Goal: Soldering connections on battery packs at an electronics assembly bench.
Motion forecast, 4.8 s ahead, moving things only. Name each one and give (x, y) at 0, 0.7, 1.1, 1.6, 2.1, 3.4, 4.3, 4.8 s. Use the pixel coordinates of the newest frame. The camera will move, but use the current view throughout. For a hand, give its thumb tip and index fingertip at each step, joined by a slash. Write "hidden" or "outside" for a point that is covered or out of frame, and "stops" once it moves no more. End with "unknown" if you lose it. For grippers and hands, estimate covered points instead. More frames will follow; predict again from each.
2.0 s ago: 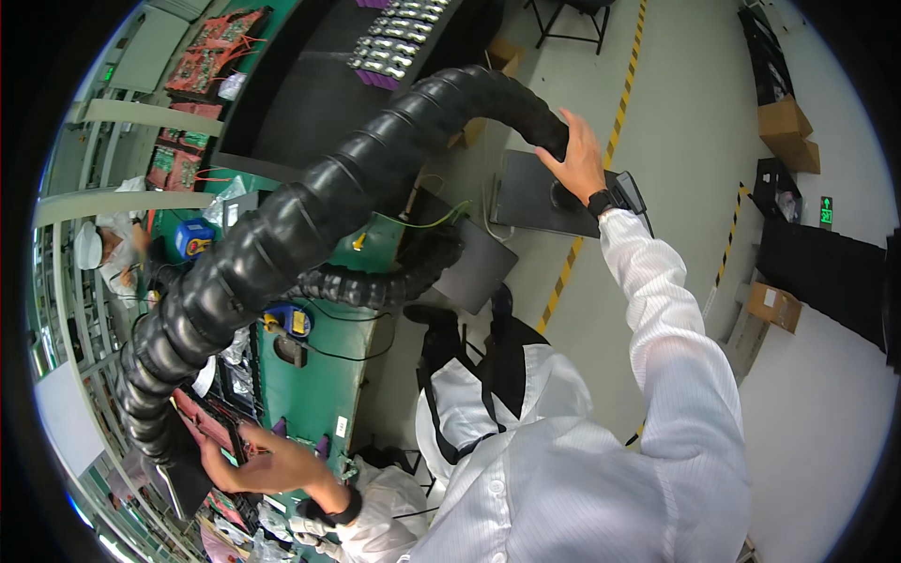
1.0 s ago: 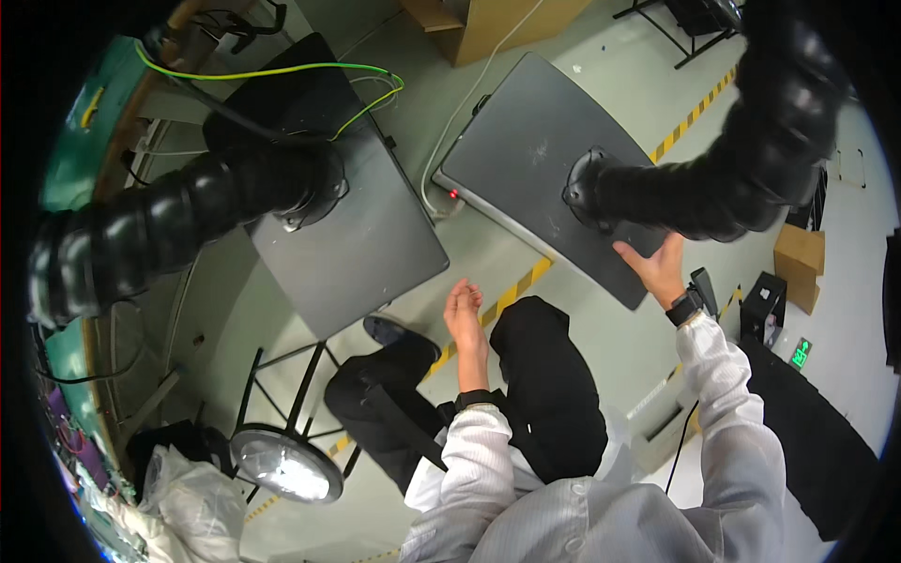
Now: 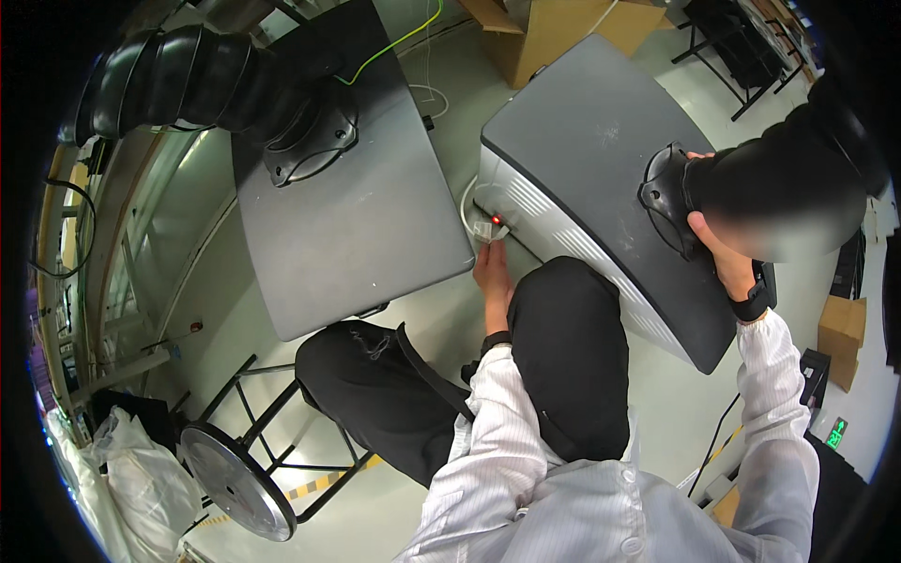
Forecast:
black segmented fume hose with hood: (795, 183) (798, 210) (800, 207) (825, 161) hidden hidden hidden hidden
left hand: (493, 241)/(488, 235) (496, 243)/(494, 245) (495, 240)/(493, 240) (503, 247)/(502, 248) (483, 307)/(487, 300) unknown
right hand: (685, 217)/(700, 166) (687, 235)/(707, 167) (681, 235)/(702, 166) stops

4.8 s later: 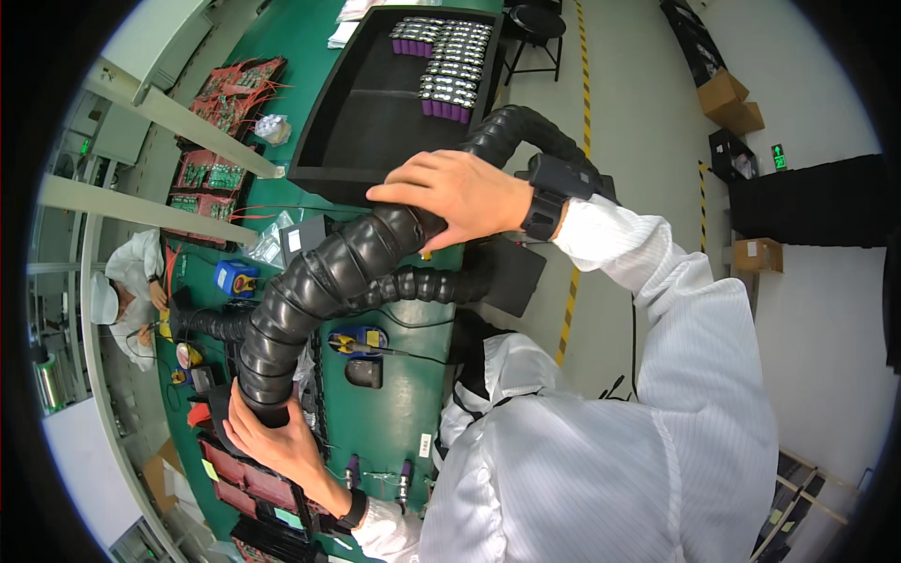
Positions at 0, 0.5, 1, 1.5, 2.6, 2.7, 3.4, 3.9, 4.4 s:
black segmented fume hose with hood: (401, 228) (389, 250) (328, 276) (329, 268) (318, 269) (319, 265) (319, 270) (299, 323) (299, 323)
left hand: (280, 397)/(236, 381) (299, 408)/(247, 386) (302, 372)/(238, 367) (320, 342)/(269, 340) (337, 312)/(284, 317) (339, 312)/(287, 318) (339, 314)/(289, 327) (379, 360)/(371, 366) (389, 364)/(376, 363)
right hand: (430, 246)/(373, 193) (440, 260)/(380, 216) (417, 248)/(367, 212) (418, 236)/(369, 202) (443, 181)/(393, 146) (443, 178)/(392, 143) (429, 183)/(374, 150) (349, 285)/(295, 307) (399, 314)/(387, 298)

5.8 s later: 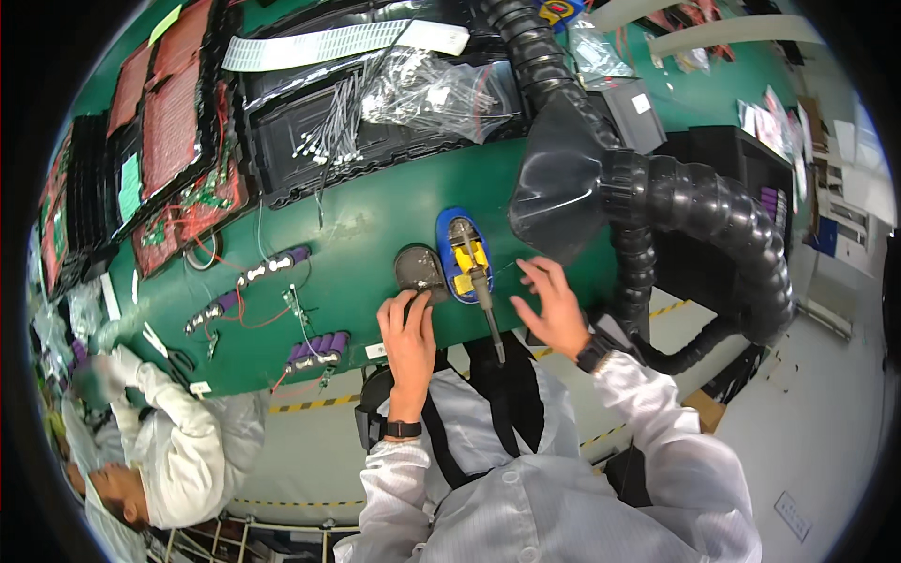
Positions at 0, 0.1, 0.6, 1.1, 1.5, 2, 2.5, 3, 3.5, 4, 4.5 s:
black segmented fume hose with hood: (725, 218) (725, 218) (743, 222) (736, 223) (718, 225) (700, 219) (699, 218) (706, 214) (699, 206) (699, 201) (698, 198)
left hand: (430, 310)/(428, 294) (430, 317)/(431, 303) (520, 334)/(527, 324) (590, 247)/(561, 202) (565, 229)/(565, 213) (556, 213)/(558, 216) (571, 221)/(570, 209) (580, 220)/(573, 239) (589, 223)/(573, 229) (593, 214)/(581, 194) (572, 200)/(561, 179)
right hand: (516, 306)/(524, 266) (564, 318)/(567, 290) (669, 234)/(668, 145) (669, 227)/(658, 161) (659, 234)/(648, 159) (651, 220)/(636, 157) (662, 223)/(648, 143) (670, 215)/(645, 157) (662, 207)/(637, 148) (662, 198)/(636, 137) (664, 200)/(640, 139)

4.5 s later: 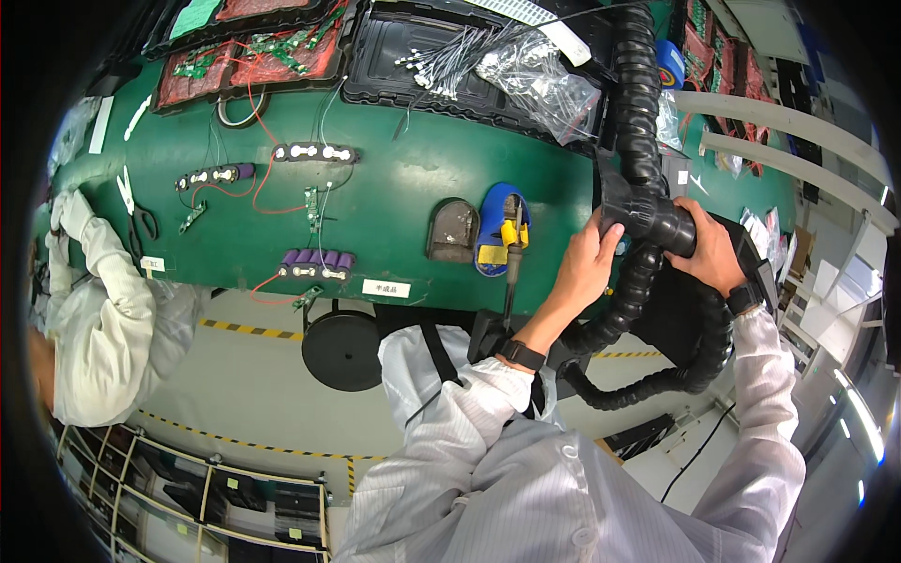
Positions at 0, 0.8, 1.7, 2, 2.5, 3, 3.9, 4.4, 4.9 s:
blue stand with soldering iron: (503, 229) (503, 229) (526, 237) (544, 257) (563, 258) stops
small dark solder waste tray: (453, 229) (447, 232) (475, 230) (501, 240) (515, 254) (523, 255) (523, 255) (525, 254) (517, 263)
left hand: (621, 225)/(613, 204) (439, 256)/(425, 230) (464, 262)/(459, 204) (488, 271)/(486, 215) (500, 271)/(503, 223) (435, 353)/(445, 350) (319, 327)/(318, 323) (297, 313)/(298, 309) (291, 290)/(292, 286)
right hand: (675, 256)/(679, 204) (666, 286)/(693, 241) (482, 280)/(535, 278) (505, 279)/(550, 273) (517, 280)/(559, 279) (516, 290)/(564, 287) (520, 323)/(557, 309) (483, 291)/(512, 277) (486, 295)/(505, 287)

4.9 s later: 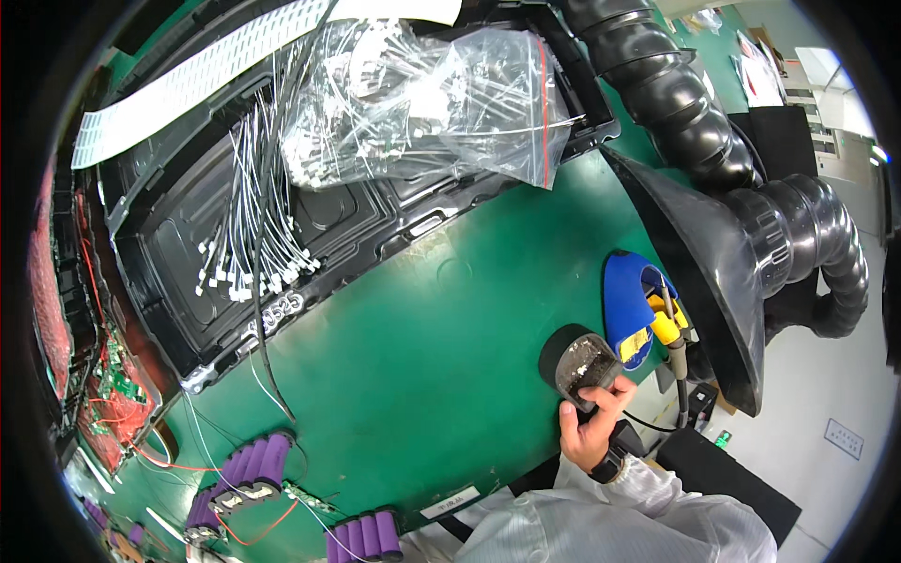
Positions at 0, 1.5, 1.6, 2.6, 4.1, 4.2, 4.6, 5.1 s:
black segmented fume hose with hood: (831, 232) (831, 232) (831, 232) (814, 189) (819, 223) (812, 218) (806, 224) (813, 226)
small dark solder waste tray: (580, 366) (511, 391) (522, 383) (564, 398) stops
left hand: (364, 461)/(363, 455) (420, 539)/(431, 546) (430, 528)/(438, 533) (614, 437)/(618, 410) (685, 344)/(676, 315) (668, 337)/(660, 311) (646, 331)/(637, 312) (673, 357)/(670, 313)
right hand: (562, 406)/(580, 389) (501, 401)/(552, 353) (509, 391)/(564, 347) (827, 285)/(869, 275) (814, 279)/(845, 256) (811, 275)/(844, 252) stops

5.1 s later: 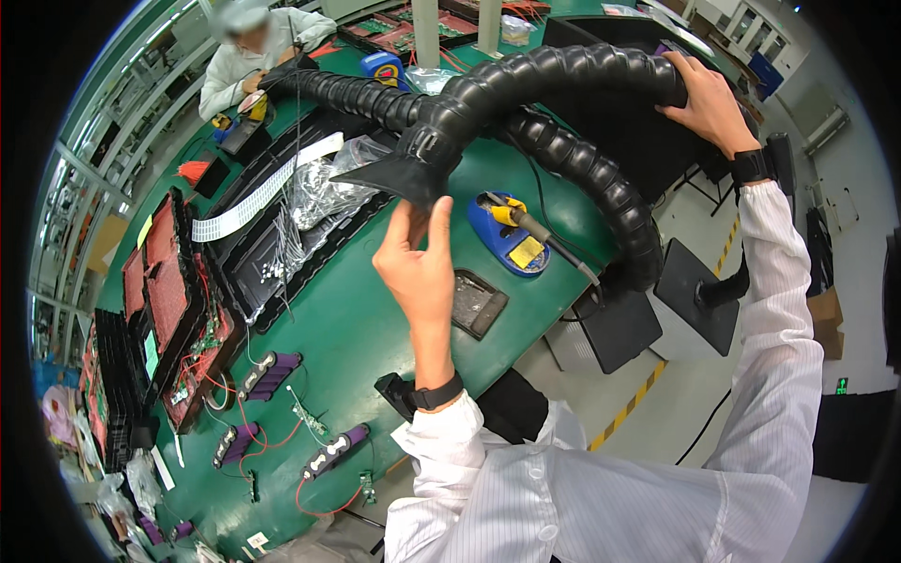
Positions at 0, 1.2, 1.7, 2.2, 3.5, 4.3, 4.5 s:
black segmented fume hose with hood: (598, 65) (558, 72) stops
purple battery pack with wired circuit board: (335, 452) (335, 452) (335, 452) (335, 452) (335, 452) (327, 467) (312, 482)
left hand: (442, 202)/(421, 185) (446, 195)/(439, 194) (453, 216)/(441, 206) (445, 423)/(445, 409) (443, 442)/(438, 441) (360, 518)/(338, 523) (364, 516)/(343, 513)
right hand: (670, 100)/(665, 51) (677, 89)/(670, 47) (680, 83)/(672, 42) (757, 210)/(779, 185) (414, 413)/(393, 389) (351, 459)/(333, 448) (337, 474)/(318, 463)

